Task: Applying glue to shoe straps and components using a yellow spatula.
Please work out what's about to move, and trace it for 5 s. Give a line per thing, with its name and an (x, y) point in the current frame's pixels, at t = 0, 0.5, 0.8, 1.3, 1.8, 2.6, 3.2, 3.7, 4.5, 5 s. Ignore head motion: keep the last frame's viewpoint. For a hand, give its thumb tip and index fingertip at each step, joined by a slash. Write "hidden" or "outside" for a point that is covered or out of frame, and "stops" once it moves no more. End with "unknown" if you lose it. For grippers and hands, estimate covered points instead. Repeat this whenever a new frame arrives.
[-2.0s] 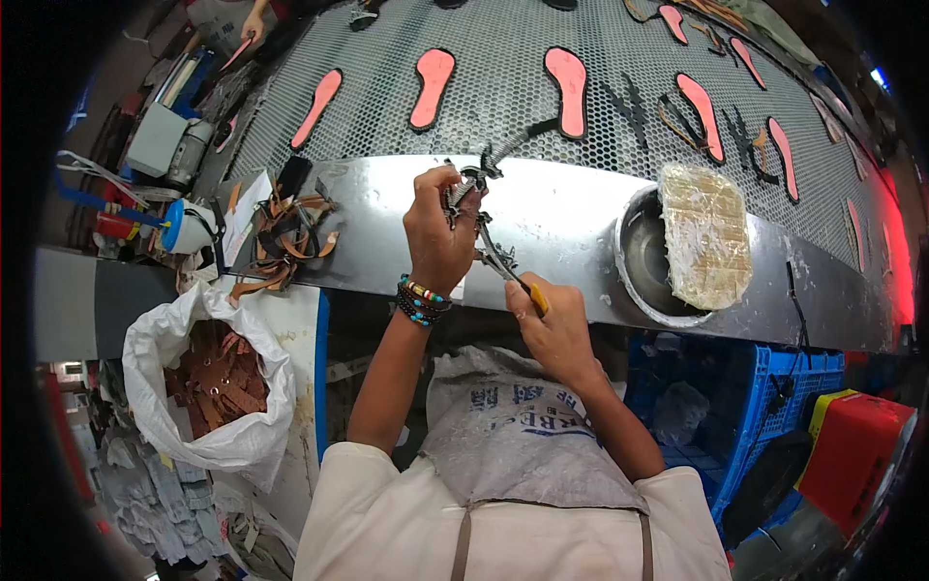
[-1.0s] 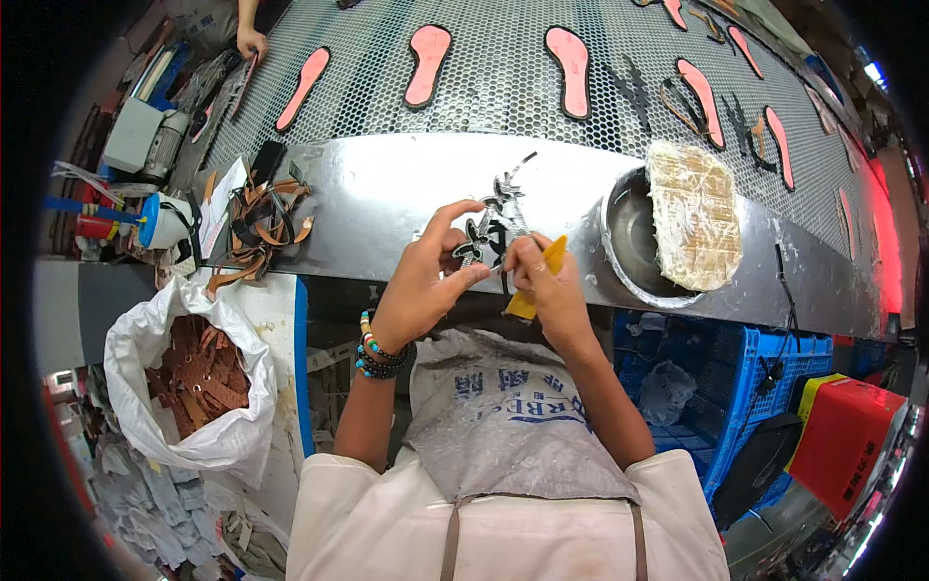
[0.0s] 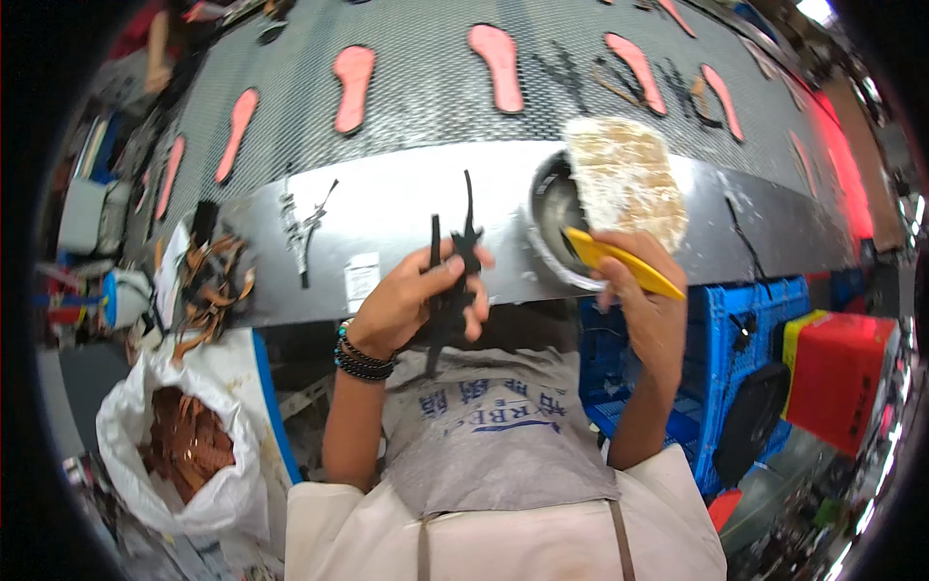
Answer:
yellow spatula: (621, 263) (606, 250) (599, 251) (588, 251) (577, 247) (581, 253) (515, 250) (583, 276) (542, 249) (522, 251)
black decorative strap piece: (454, 279) (495, 292) (481, 295) (490, 293) (482, 286) (418, 206) (395, 215) (495, 58) stops
black decorative strap piece: (302, 229) (302, 229) (302, 229) (302, 229) (302, 229) (302, 229) (302, 229) (302, 229) (278, 256) (412, 269)
left hand: (458, 255)/(483, 268) (504, 288)/(513, 308) (492, 270)/(500, 309) (515, 256)/(514, 308) (491, 294)/(494, 313) (410, 193)/(406, 171) (384, 199)/(382, 180) (396, 62)/(391, 59) (300, 271)/(295, 258) (393, 289)/(419, 233)
right hand: (598, 262)/(591, 251) (595, 246)/(596, 233) (588, 247)/(588, 235) (577, 246)/(579, 232) (571, 244)/(570, 232) (571, 249)/(571, 240) (513, 249)/(510, 239) (573, 275)/(575, 267) (537, 249)/(536, 233) (520, 252)/(520, 239)

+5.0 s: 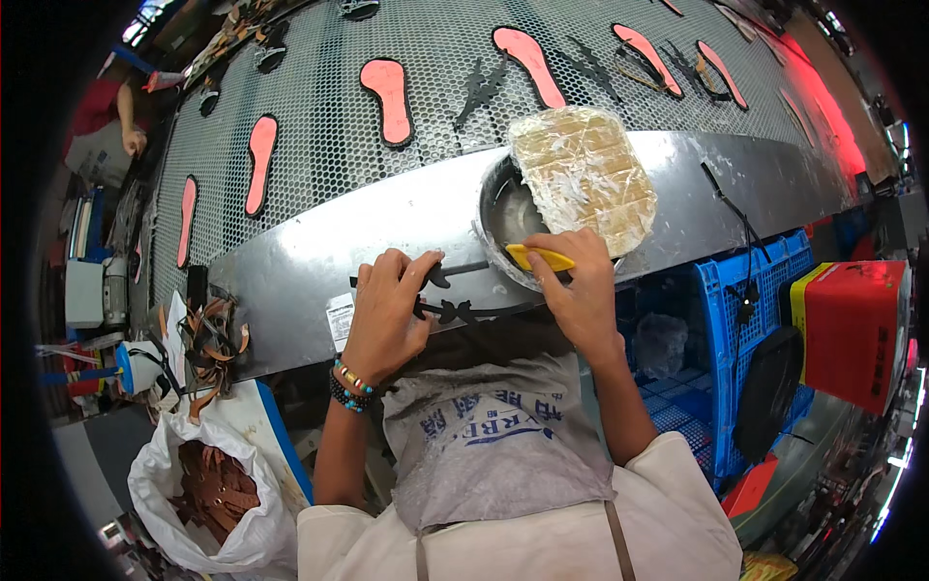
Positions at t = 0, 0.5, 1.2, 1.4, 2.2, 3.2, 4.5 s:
yellow spatula: (539, 257) (522, 255) (514, 267) (512, 260) (482, 265) (524, 272) (476, 293)
black decorative strap piece: (436, 290) (438, 282) (387, 272) (387, 267) (324, 254) (298, 132) (333, 145)
left hand: (419, 315)/(436, 256) (424, 305)/(438, 246) (378, 297)/(378, 239) (378, 302)/(378, 237) (358, 245)/(349, 209) (303, 118)/(304, 109) (216, 288)/(222, 279)
right hand: (536, 258)/(534, 246) (521, 255)/(516, 243) (509, 268)/(505, 251) (506, 258)/(506, 245) (475, 263)/(475, 246) (522, 267)/(522, 252) (473, 294)/(471, 278)

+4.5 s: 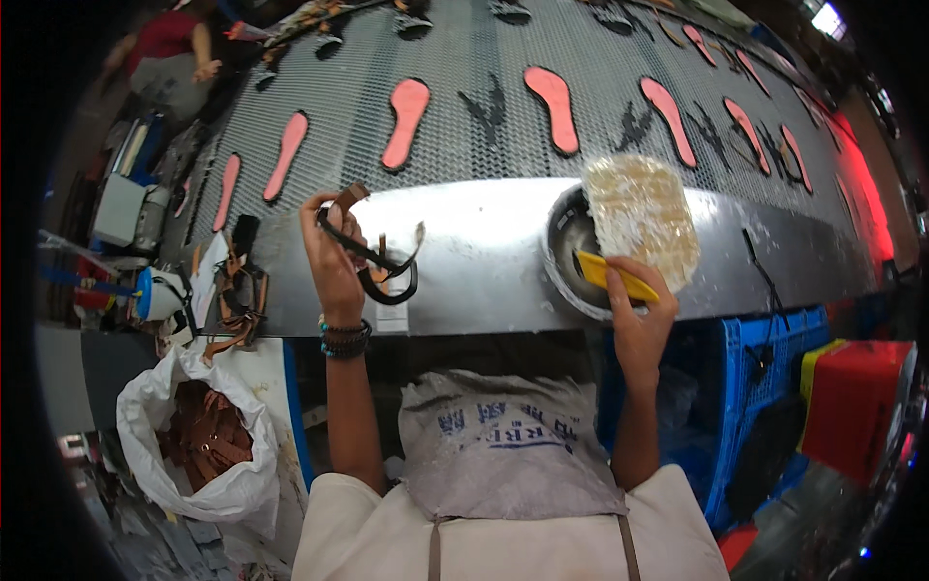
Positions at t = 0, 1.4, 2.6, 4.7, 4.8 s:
yellow spatula: (615, 276) (598, 271) (654, 288) (587, 278) (584, 277)
brown and black buckle strap: (363, 244) (507, 307) (551, 89) (663, 105) (663, 105)
brown and black buckle strap: (386, 270) (423, 253) (423, 253) (505, 329) (507, 326)
left hand: (332, 205)/(339, 199) (498, 258)/(502, 273) (531, 96)/(544, 59) (514, 291)/(523, 301) (514, 299)/(528, 307)
right hand: (613, 276)/(614, 263) (589, 270)/(590, 257) (649, 287)/(651, 277) (579, 274)/(579, 261) (581, 273)/(581, 261)

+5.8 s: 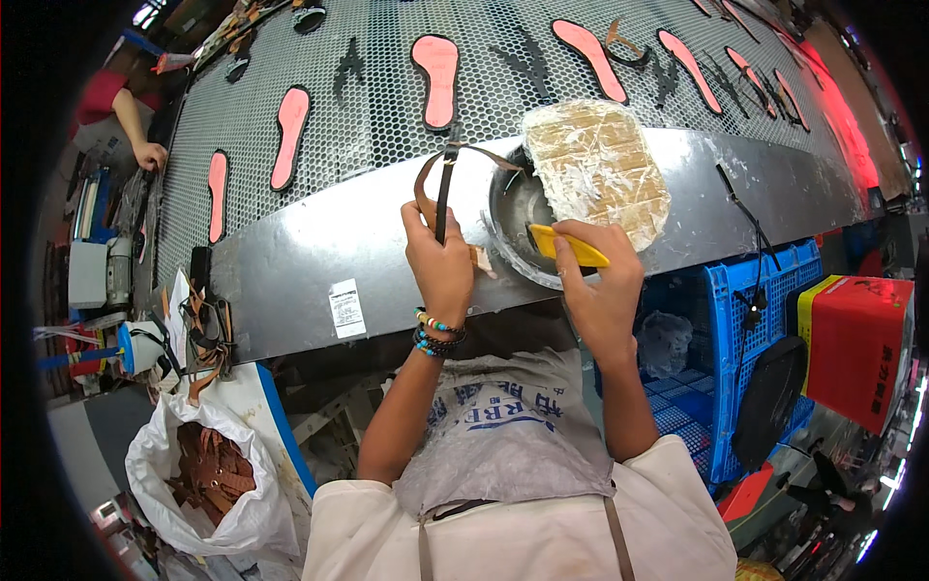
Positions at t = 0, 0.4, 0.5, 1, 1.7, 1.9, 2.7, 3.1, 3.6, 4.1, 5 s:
yellow spatula: (568, 247) (552, 249) (540, 253) (613, 259) (596, 222) (601, 234) (589, 254) (580, 260) (537, 245) (507, 248) (502, 251)
brown and black buckle strap: (450, 182) (449, 174) (452, 172) (525, 23) (537, 50) stops
brown and black buckle strap: hidden hidden hidden hidden hidden (223, 301) (236, 297) (236, 295) (303, 296) (460, 349) (431, 296)
left hand: (448, 210)/(440, 211) (450, 203)/(438, 202) (451, 200)/(437, 198) (517, 57)/(513, 70) (184, 306)/(177, 317) (198, 301)/(192, 303) (207, 272)/(201, 269) (216, 260)/(214, 249) (277, 244)/(277, 235) (432, 281)/(442, 300) (403, 217)/(416, 229)
right hand: (558, 247)/(558, 235) (540, 249)/(543, 238) (540, 249)/(542, 238) (610, 255)/(614, 244) (601, 213)/(597, 202) (603, 225)/(599, 214) (589, 246)/(585, 234) (578, 252)/(574, 239) (535, 246)/(532, 230) (502, 250)/(502, 237) (502, 251)/(503, 237)

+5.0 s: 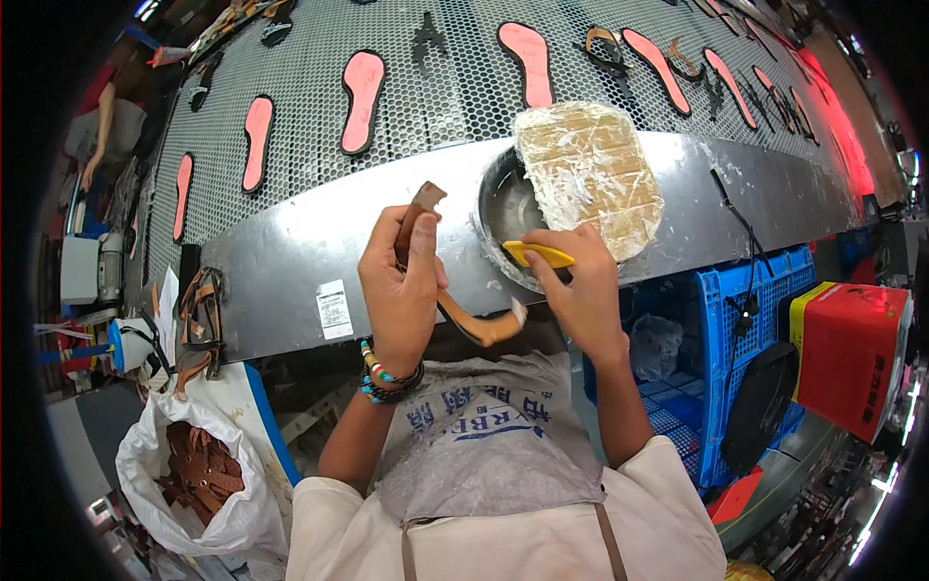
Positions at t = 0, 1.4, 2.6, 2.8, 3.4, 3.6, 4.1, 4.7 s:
yellow spatula: (537, 254) (601, 260) (582, 259) (579, 257) (548, 244) (536, 253) (539, 261) (543, 246)
brown and black buckle strap: (453, 298) (418, 20) (542, 70) stops
brown and black buckle strap: hidden hidden (182, 304) (144, 320) (323, 343) (419, 343) (447, 337) (455, 339)
brown and black buckle strap: hidden hidden hidden (192, 347) (250, 308) stops
left hand: (435, 214)/(446, 227) (406, 25)/(395, 11) (176, 278)/(177, 262) (122, 279)/(120, 251) (367, 272)/(374, 295) (465, 283)/(457, 309) (485, 277)/(475, 306) (439, 372)/(461, 383)
right hand: (537, 254)/(538, 239) (592, 258)/(596, 244) (578, 253)/(575, 238) (573, 254)/(572, 238) (544, 243)/(544, 228) (538, 253)/(536, 239) (536, 257)/(537, 243) (537, 247)/(536, 231)

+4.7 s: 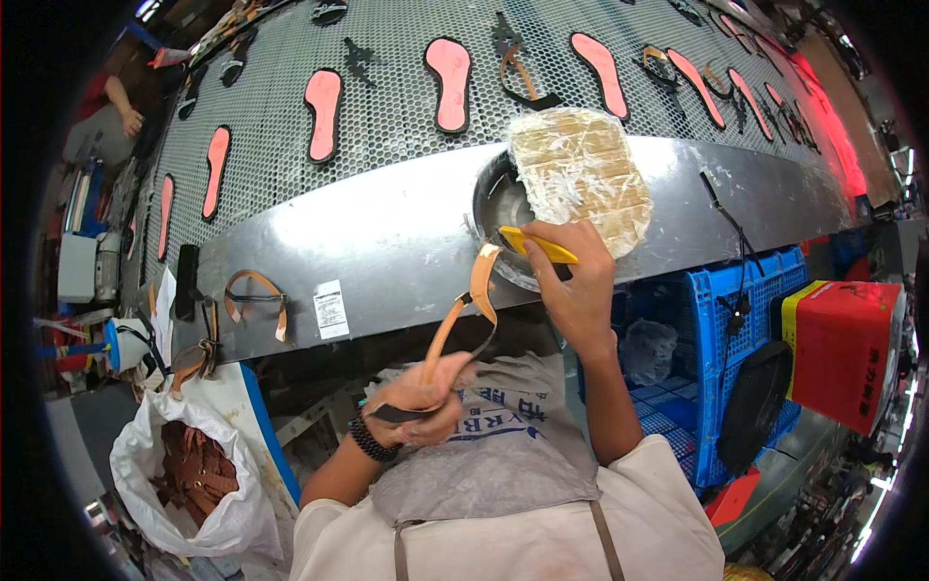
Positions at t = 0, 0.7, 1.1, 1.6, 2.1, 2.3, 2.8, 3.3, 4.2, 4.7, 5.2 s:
yellow spatula: (537, 245) (565, 257) (522, 256) (591, 254) (572, 245) (555, 247) (526, 251) (530, 251) (532, 258) (565, 245) (572, 248)
brown and black buckle strap: (457, 327) (441, 215) (415, 210) (420, 83) (429, 82) stops
brown and black buckle strap: (255, 298) (255, 298) (255, 298) (255, 298) (255, 298) (265, 316) (413, 305) (446, 307) (473, 193) (398, 136) (310, 112)
left hand: (437, 368)/(458, 380) (451, 251)/(440, 248) (453, 249)/(443, 252) (416, 117)/(414, 123) (261, 300)/(274, 278) (273, 313)/(276, 294) (432, 260)/(435, 268) (457, 260)/(458, 269) (463, 197)/(461, 169) (391, 148)/(392, 126) (256, 163)/(246, 157)
right hand: (531, 246)/(530, 231) (547, 252)/(552, 238) (524, 251)/(525, 238) (585, 248)/(587, 236) (567, 240)/(564, 230) (549, 244)/(548, 233) (524, 253)/(523, 239) (521, 247)/(522, 233) (526, 255)/(526, 239) (558, 242)/(560, 228) (571, 243)/(566, 233)

